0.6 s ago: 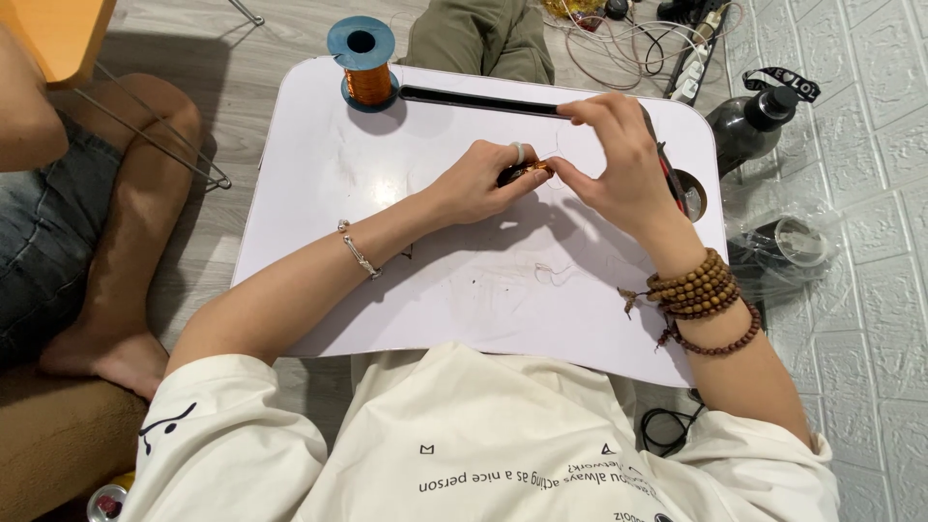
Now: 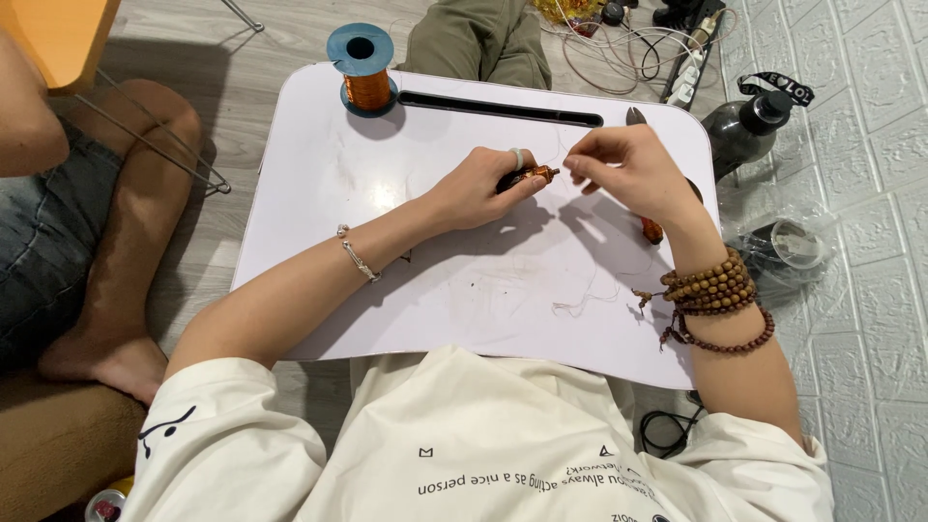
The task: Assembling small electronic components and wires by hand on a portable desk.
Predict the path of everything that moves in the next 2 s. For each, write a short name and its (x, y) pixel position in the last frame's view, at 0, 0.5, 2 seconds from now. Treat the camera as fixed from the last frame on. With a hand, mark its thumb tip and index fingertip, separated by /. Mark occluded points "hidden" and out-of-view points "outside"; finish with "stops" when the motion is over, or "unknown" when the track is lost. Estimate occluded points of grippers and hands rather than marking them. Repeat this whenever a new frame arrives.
right hand: (571, 164)/(567, 162) (576, 147)/(573, 140) (562, 154)/(556, 152)

